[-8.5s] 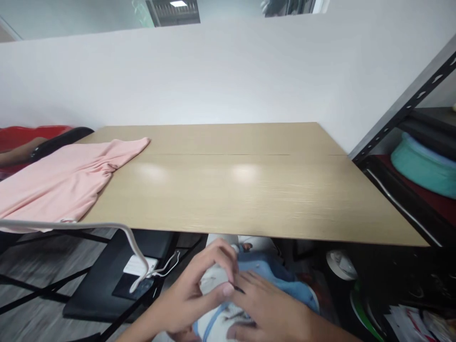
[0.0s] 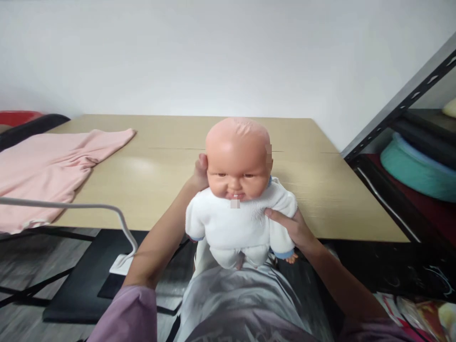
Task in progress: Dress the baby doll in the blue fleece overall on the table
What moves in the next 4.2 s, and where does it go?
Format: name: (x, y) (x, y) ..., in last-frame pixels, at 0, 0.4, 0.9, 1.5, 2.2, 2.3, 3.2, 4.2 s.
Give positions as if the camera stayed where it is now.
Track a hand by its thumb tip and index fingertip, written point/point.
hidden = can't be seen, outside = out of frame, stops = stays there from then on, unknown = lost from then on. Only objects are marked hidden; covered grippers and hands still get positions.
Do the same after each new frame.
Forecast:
baby doll in white outfit: (239, 220) (240, 198) (241, 189) (240, 175) (241, 170) stops
left hand: (199, 141)/(241, 144) (225, 128)/(245, 132) (230, 131)/(247, 138) (233, 124)/(247, 133) (234, 121)/(246, 126) (235, 122)/(247, 127) (234, 125)/(243, 126) (234, 130)/(237, 123)
right hand: (263, 207)/(263, 185) (258, 181)/(259, 176) (259, 173)/(260, 172) (266, 178)/(273, 171) (269, 181)/(277, 170) (269, 180)/(277, 172) (270, 181)/(274, 169) (268, 180)/(274, 171)

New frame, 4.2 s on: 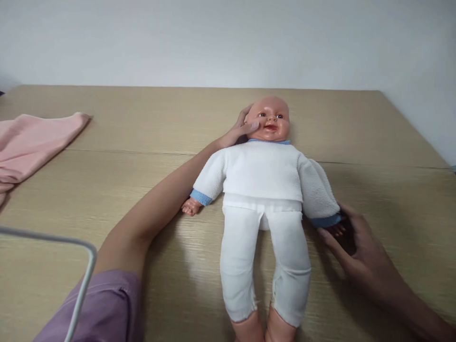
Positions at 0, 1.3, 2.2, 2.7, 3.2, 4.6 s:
left hand: (256, 121)/(258, 102) (256, 120)/(262, 110) (257, 118)/(262, 111) (259, 119)/(264, 113) (258, 121)/(265, 114) (259, 116)/(265, 109)
right hand: (321, 229)/(326, 204) (321, 230)/(327, 202) (338, 231)/(327, 202) (333, 225)/(328, 203) unknown

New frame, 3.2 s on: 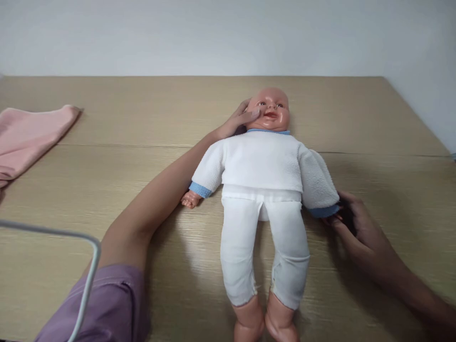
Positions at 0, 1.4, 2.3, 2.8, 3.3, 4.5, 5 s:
left hand: (256, 109)/(263, 103) (257, 104)/(262, 97) (255, 95)/(270, 99) (257, 110)/(263, 101) (257, 123)/(257, 91) (256, 127)/(255, 93) (244, 131)/(241, 107)

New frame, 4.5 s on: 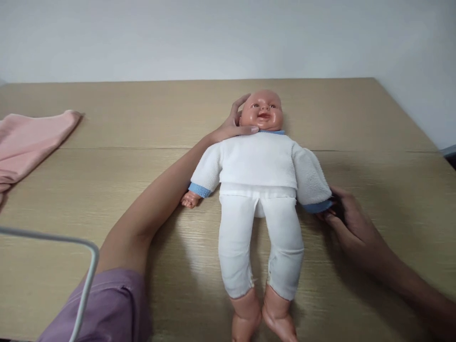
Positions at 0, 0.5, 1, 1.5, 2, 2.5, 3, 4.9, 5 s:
blue fleece overall: hidden hidden hidden (292, 331) (292, 331) (292, 331) (292, 331) hidden (281, 297)
left hand: (252, 128)/(251, 95) (240, 131)/(238, 109) (230, 137)/(232, 127) (219, 156)/(220, 144) (205, 175)/(207, 166) (204, 205)/(202, 183) (199, 220)/(204, 189) (243, 340)/outside (240, 338)/outside
right hand: (326, 210)/(318, 189) (322, 207)/(315, 186) (318, 203)/(313, 183) (314, 198)/(310, 183) (312, 194)/(308, 180) (309, 190)/(306, 177) (311, 190)/(307, 176) unknown

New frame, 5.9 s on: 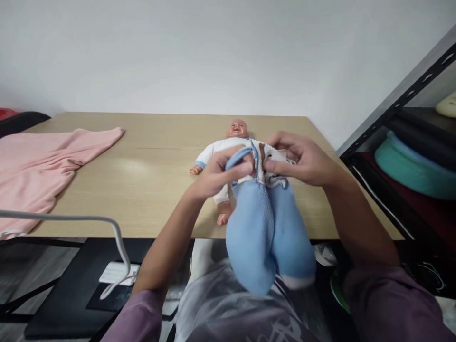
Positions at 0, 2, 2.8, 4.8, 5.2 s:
blue fleece overall: (266, 220) hidden (234, 150) (233, 215) (233, 203)

